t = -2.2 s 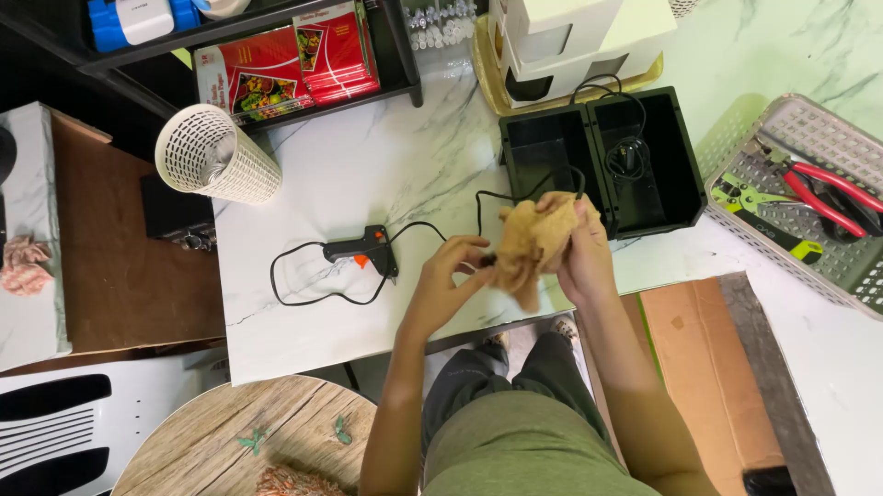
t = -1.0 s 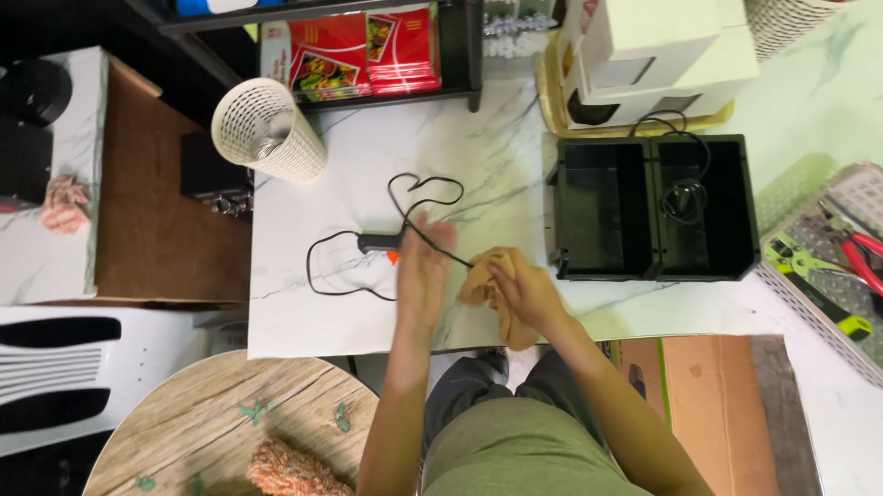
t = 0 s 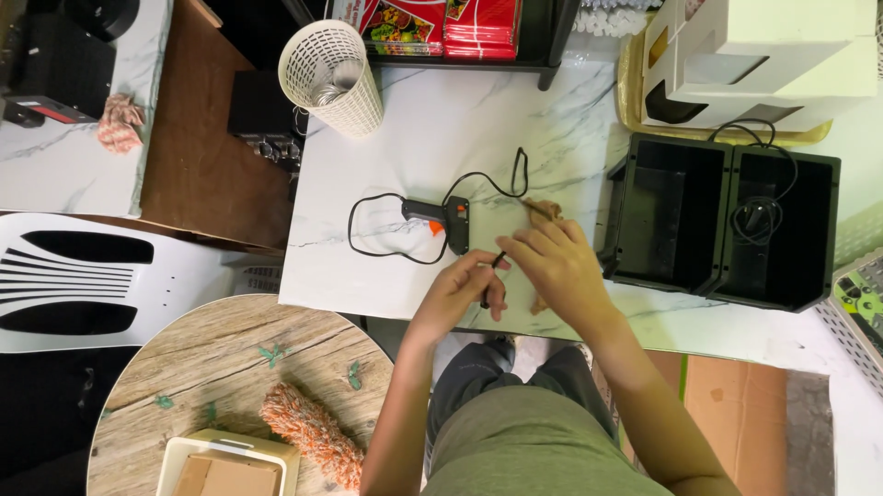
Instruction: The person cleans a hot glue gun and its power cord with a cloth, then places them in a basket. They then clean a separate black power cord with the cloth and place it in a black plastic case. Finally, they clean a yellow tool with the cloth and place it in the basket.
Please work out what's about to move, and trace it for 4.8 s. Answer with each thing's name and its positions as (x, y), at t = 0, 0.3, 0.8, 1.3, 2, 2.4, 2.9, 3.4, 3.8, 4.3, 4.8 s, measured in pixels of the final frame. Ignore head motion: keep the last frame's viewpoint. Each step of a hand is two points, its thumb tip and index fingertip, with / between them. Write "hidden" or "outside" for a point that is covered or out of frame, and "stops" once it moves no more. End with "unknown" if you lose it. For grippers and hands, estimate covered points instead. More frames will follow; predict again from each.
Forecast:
left hand: (484, 267)/(500, 268) (514, 308)/(515, 293) (521, 306)/(530, 304) (414, 229)/(426, 214) (499, 238)/(523, 247) (513, 243)/(529, 233) (408, 225)/(440, 238) (431, 226)/(447, 219) (502, 273)/(507, 235) (467, 261)/(479, 296) (388, 215)/(417, 208)
right hand: (520, 262)/(502, 237) (533, 256)/(515, 236) (561, 229)/(554, 214) (486, 294)/(495, 288) (524, 241)/(529, 227) (528, 248)/(533, 235) (504, 252)/(510, 252) (521, 300)/(506, 278) (514, 291)/(514, 272) (527, 236)/(523, 221) (491, 273)/(483, 270)

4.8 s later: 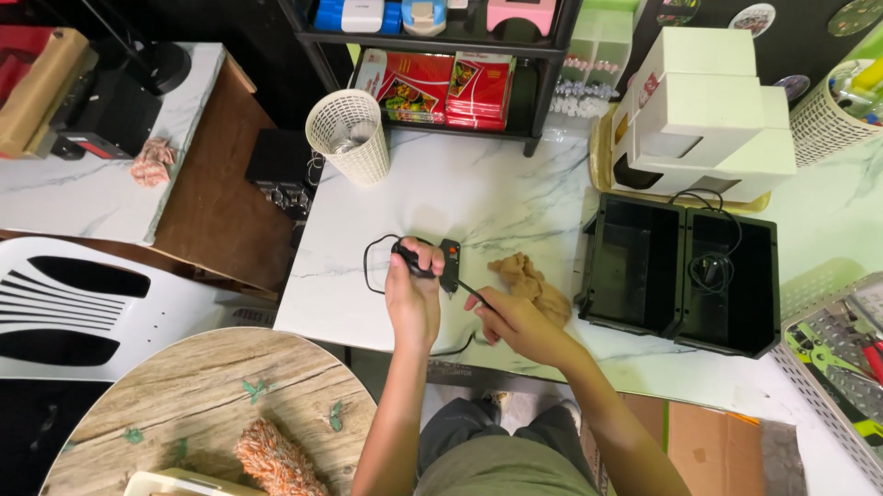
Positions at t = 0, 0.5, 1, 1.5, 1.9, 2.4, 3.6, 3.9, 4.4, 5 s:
black hot glue gun with power cord: (448, 259) (443, 254) (456, 259) (466, 265) (478, 263) (473, 269) (480, 274) (487, 280) (494, 285) (492, 339)
left hand: (390, 254)/(416, 250) (492, 309)/(492, 279) (507, 308)/(499, 334) (405, 241)/(433, 250) (449, 258)/(458, 252) (498, 303)/(495, 324) (473, 283)/(481, 287) (475, 295)/(476, 322) (379, 246)/(408, 252) (475, 277)/(469, 282)
right hand: (479, 315)/(472, 312) (503, 307)/(502, 291) (518, 307)/(514, 295) (489, 316)/(485, 320) (499, 329)/(500, 312) (508, 291)/(512, 274) (497, 309)/(496, 290) (495, 275)/(500, 266) (473, 317)/(471, 306) (480, 311)/(478, 304)

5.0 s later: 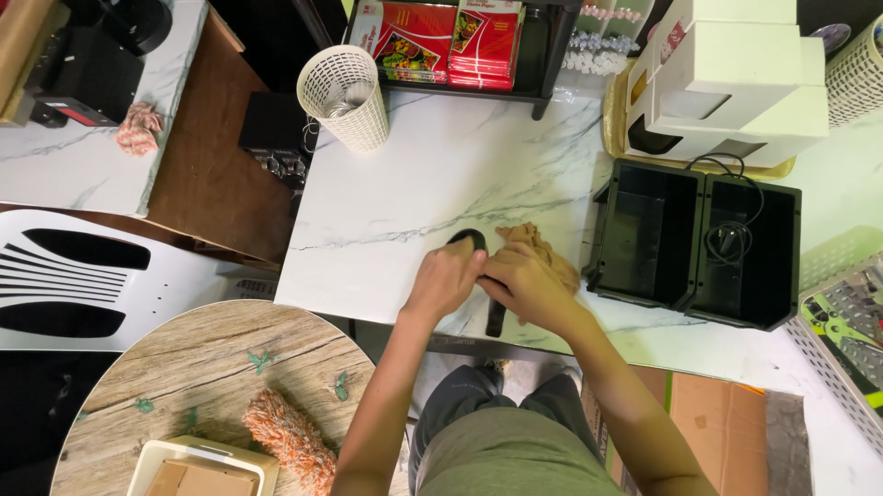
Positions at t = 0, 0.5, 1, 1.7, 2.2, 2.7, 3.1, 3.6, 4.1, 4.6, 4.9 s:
black hot glue gun with power cord: (495, 314) (517, 297) (536, 323) (583, 350) (606, 356) (629, 332) (605, 324) (604, 322) (629, 330) (635, 328) (618, 326)
left hand: (478, 250)/(472, 255) (516, 286)/(487, 308) (502, 253)/(509, 295) (577, 296)/(573, 284) (612, 318)/(606, 319) (629, 308)/(620, 308) (573, 291)/(575, 295) (572, 282)/(580, 289) (605, 278)/(594, 282) (610, 272)/(600, 266) (604, 269)/(596, 270)
right hand: (483, 286)/(482, 279) (508, 287)/(510, 263) (509, 279)/(505, 266) (590, 300)/(599, 275) (648, 344)/(641, 320) (657, 289)/(654, 284) (608, 283)/(611, 281) (665, 339)/(671, 330) (638, 326)/(647, 323) (640, 306)/(639, 292) (619, 304)/(625, 299)

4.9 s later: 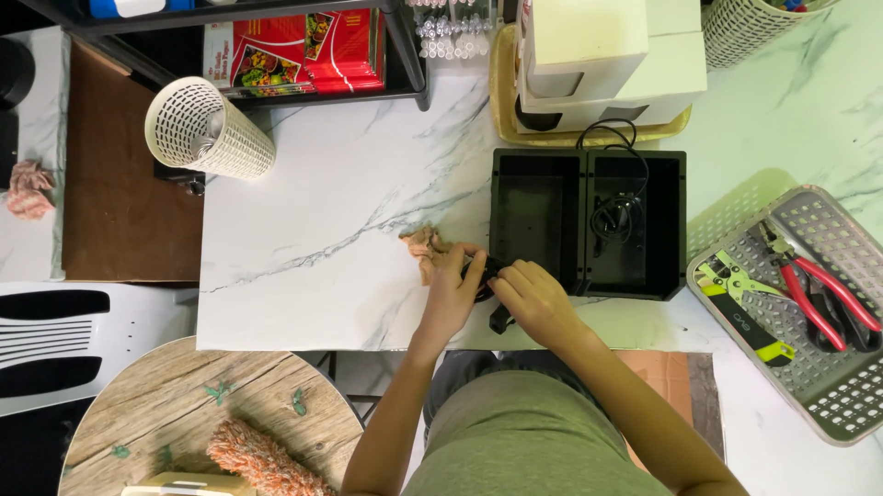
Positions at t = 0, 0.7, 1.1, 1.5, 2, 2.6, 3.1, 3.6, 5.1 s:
left hand: (483, 256)/(482, 256) (486, 259)/(472, 263) (490, 263)/(475, 262) (499, 279)/(488, 273) (503, 286)/(489, 280) (503, 305)/(497, 273) (505, 311)/(497, 274) (497, 304)/(487, 276) (503, 316)/(490, 290)
right hand: (495, 290)/(498, 285) (496, 291)/(502, 282) (495, 288)/(503, 282) (504, 283)/(510, 273) (508, 282)/(511, 274) (510, 293)/(505, 278) (521, 304)/(508, 285) (509, 306)/(510, 297) (511, 301)/(502, 291)

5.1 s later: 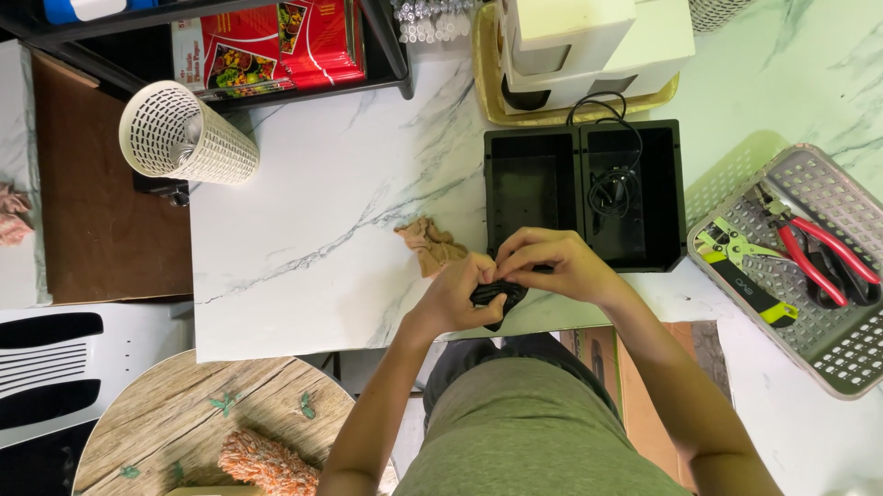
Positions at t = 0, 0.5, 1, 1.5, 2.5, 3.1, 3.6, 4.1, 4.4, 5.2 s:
black hot glue gun with power cord: (504, 299) (504, 296) (501, 301) (495, 306) (407, 305) (396, 310) (401, 313) (405, 326) (395, 329) (379, 309)
left hand: (504, 299)/(487, 274) (491, 294)/(477, 268) (483, 293)/(470, 266) (471, 292)/(465, 267) (396, 285)/(386, 279) (389, 286)/(380, 283) (384, 272)/(377, 273) (389, 279)/(382, 261) (386, 273)/(375, 253) (403, 272)/(394, 243)
right hand: (510, 282)/(499, 273) (500, 277)/(490, 267) (498, 279)/(503, 273) (488, 279)/(484, 270) (403, 279)/(400, 270) (397, 280)/(399, 278) (403, 297)/(391, 288) (443, 321)/(379, 285) (451, 313)/(392, 280) (404, 264)/(393, 253)

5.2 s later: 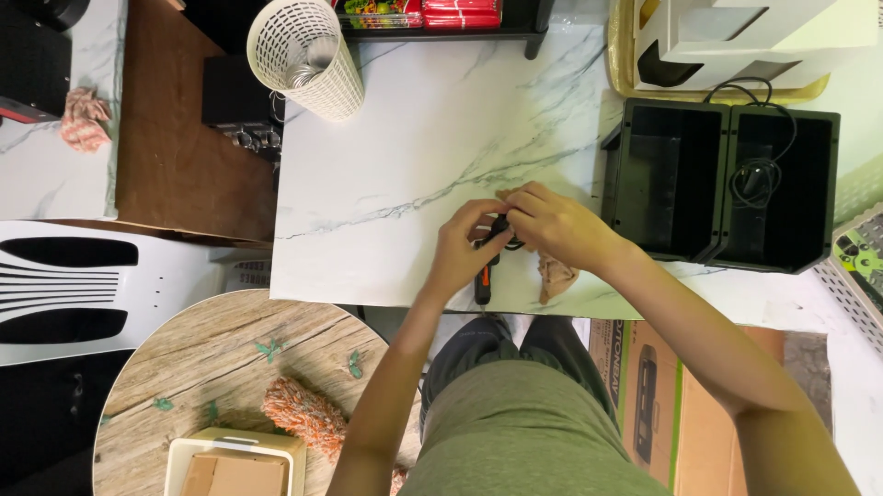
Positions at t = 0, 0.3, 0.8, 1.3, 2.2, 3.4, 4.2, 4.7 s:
black hot glue gun with power cord: (484, 276) (480, 285) (511, 241) (476, 286) (465, 285) (441, 230) (440, 256) (444, 228)
left hand: (511, 241)/(509, 209) (512, 221)/(508, 205) (517, 223)/(510, 213) (517, 234)/(520, 224) (523, 274)/(533, 264) (529, 240)/(531, 225) (523, 253)/(522, 237) (524, 237)/(527, 223)
right hand: (522, 232)/(516, 219) (519, 220)/(515, 210) (533, 226)/(524, 211) (545, 232)/(520, 221) (549, 271)/(515, 267) (543, 220)/(547, 233) (546, 257)/(536, 246) (541, 223)/(543, 239)

